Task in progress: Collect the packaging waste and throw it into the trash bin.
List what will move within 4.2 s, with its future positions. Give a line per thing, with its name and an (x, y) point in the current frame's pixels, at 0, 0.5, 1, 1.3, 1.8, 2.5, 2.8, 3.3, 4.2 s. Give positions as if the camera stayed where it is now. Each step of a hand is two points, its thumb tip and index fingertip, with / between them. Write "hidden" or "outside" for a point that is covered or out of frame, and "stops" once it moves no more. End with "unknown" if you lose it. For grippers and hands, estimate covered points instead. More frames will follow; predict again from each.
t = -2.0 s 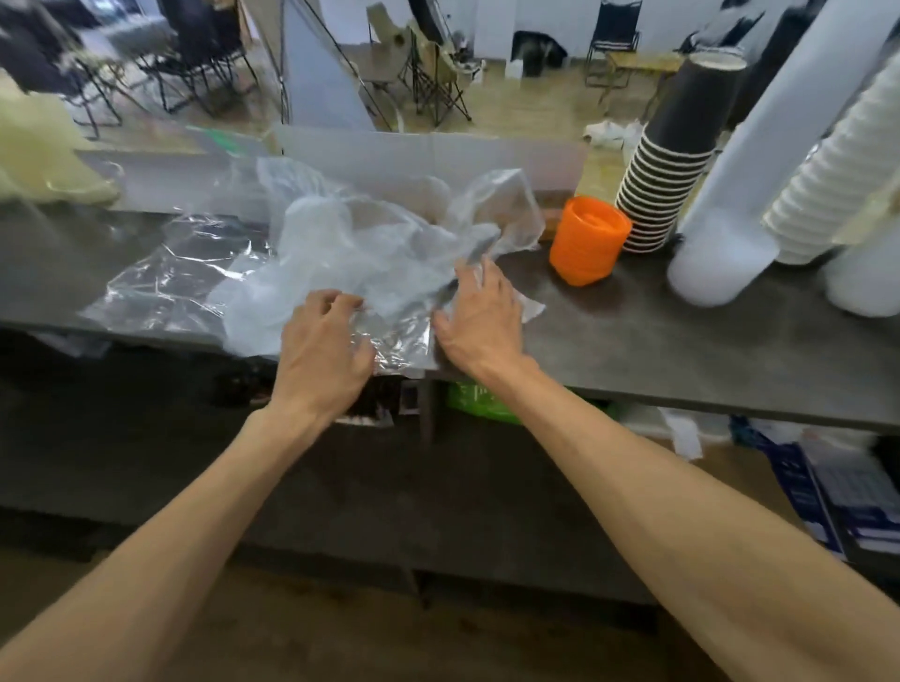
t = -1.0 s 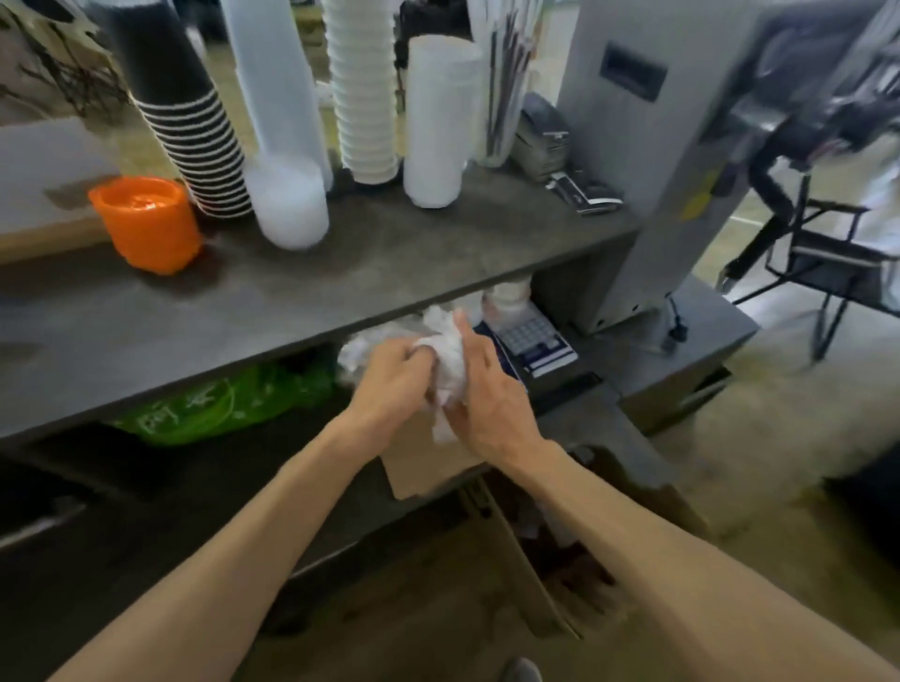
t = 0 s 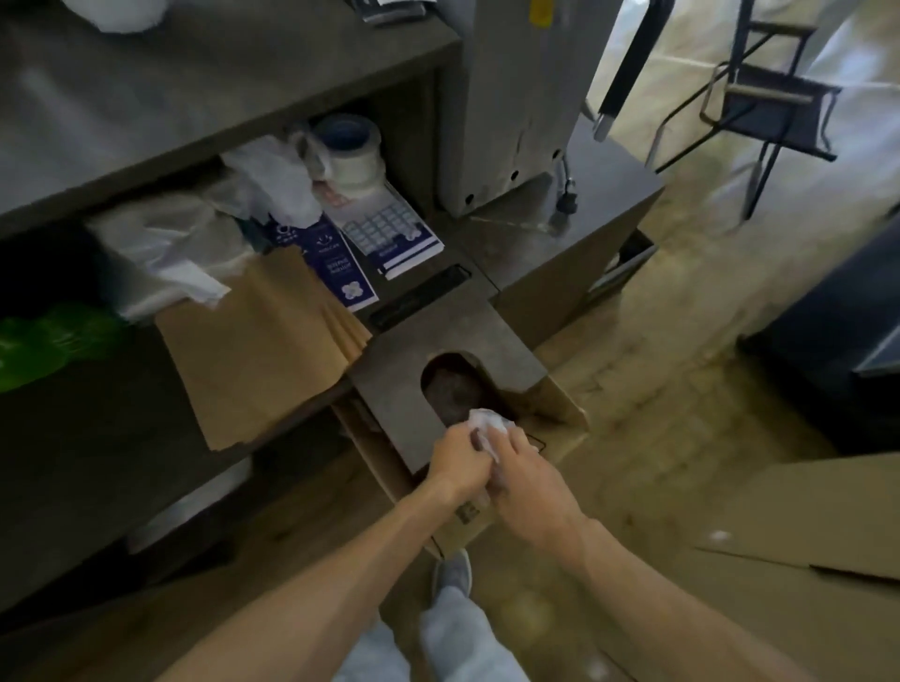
small translucent plastic bag: (487, 429) (465, 410) hidden hidden hidden hidden hidden hidden hidden
crumpled white plastic bag: outside outside outside outside outside outside outside (273, 323) (485, 425)
left hand: (491, 437)/(494, 435) (452, 444)/(460, 425) (132, 413)/(139, 376) outside unknown
right hand: (488, 480)/(482, 419) (473, 459)/(466, 425) (192, 367)/(180, 345) outside outside outside outside (295, 415)/(303, 311) (492, 470)/(507, 431)

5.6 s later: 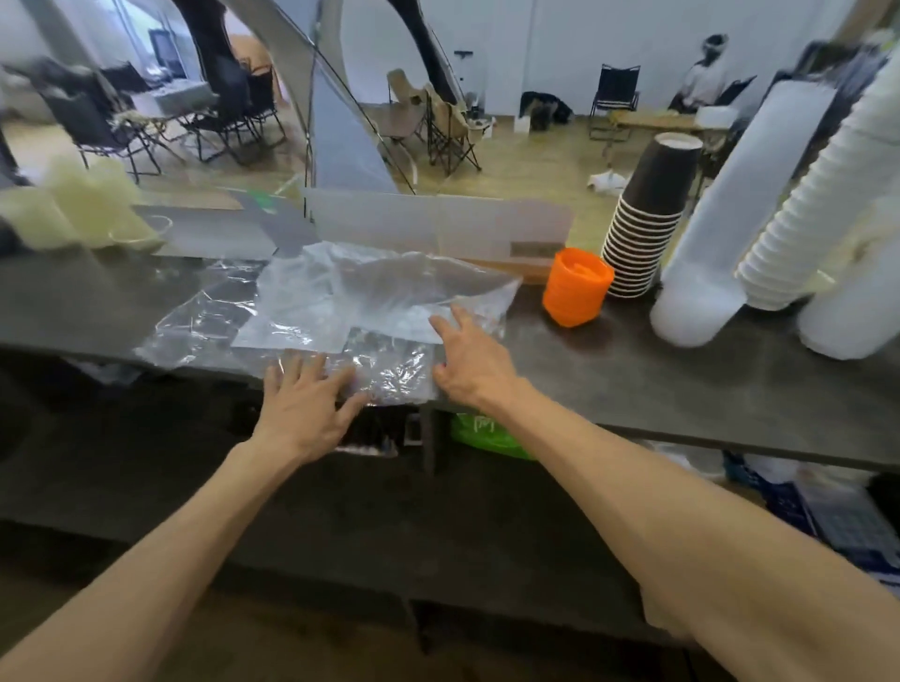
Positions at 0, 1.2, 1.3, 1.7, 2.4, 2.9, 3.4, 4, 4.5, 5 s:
large frosted plastic bag: (397, 293) outside outside outside hidden hidden hidden hidden hidden hidden
clear plastic bag with white label: (281, 330) (281, 330) (281, 330) (281, 330) (281, 330) (281, 330) (281, 330) (496, 380) outside outside
left hand: (369, 390)/(354, 368) outside/(834, 677) outside outside outside/(857, 651) (482, 403)/(474, 355) (284, 417)/(280, 358) (429, 423)/(418, 433) outside outside
right hand: (441, 362)/(435, 318) (780, 674)/(790, 601) outside outside outside (548, 415)/(542, 383) (363, 398)/(357, 372) (513, 497)/(526, 467) outside outside

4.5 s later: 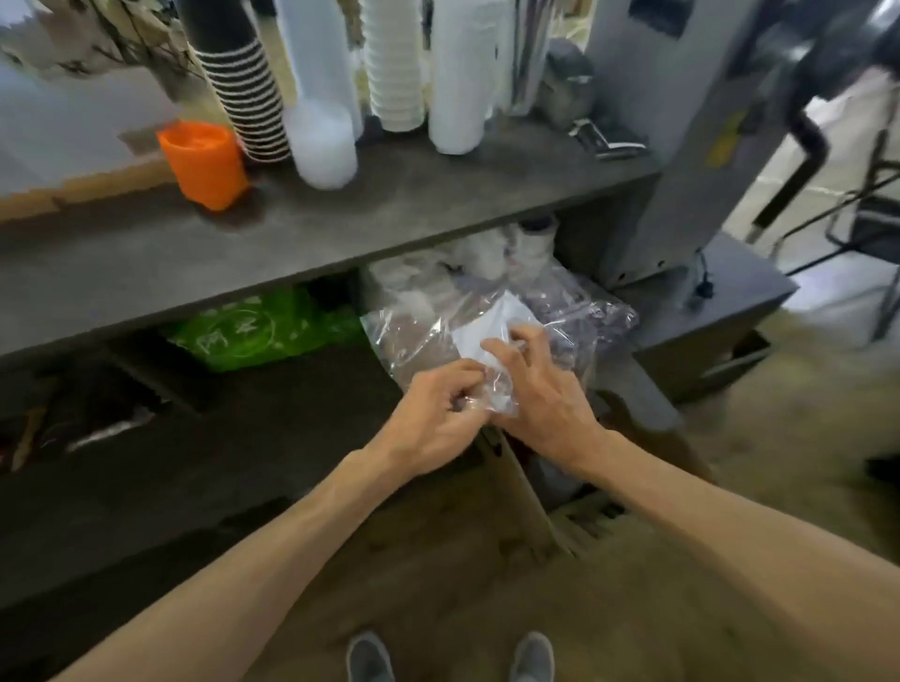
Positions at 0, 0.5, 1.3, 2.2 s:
clear plastic bag with white label: (495, 335) (665, 470) (612, 447) hidden
open cardboard trash box: (584, 492) (584, 492) (584, 492) (562, 441)
left hand: (482, 402)/(477, 420) (601, 486)/(604, 468) (592, 497)/(592, 491) (571, 514)/(593, 498)
right hand: (472, 401)/(488, 342) (661, 517)/(660, 488) (615, 507)/(610, 476) (620, 483)/(611, 448)

